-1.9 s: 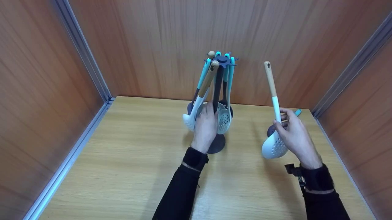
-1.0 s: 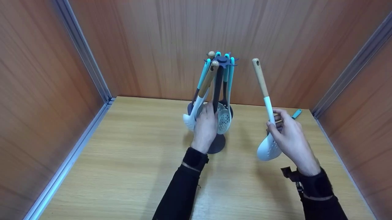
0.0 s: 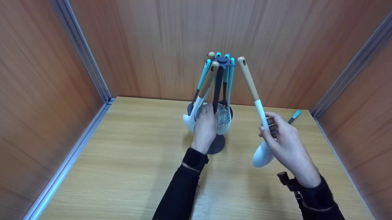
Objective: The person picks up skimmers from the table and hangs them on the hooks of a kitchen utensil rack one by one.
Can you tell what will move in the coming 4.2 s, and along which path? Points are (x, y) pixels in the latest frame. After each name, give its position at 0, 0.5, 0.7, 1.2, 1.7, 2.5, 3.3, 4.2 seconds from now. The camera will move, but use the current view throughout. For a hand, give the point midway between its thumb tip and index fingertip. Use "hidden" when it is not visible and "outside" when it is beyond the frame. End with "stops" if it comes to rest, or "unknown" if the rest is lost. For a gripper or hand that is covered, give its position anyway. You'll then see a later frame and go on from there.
white skimmer with wooden handle: (263, 119) (261, 121) (260, 121) (257, 118) (249, 116) (239, 113) (234, 111) (232, 110)
right hand: (258, 122) (255, 122) (254, 122) (253, 120) (244, 120) (234, 119) (228, 116) unknown

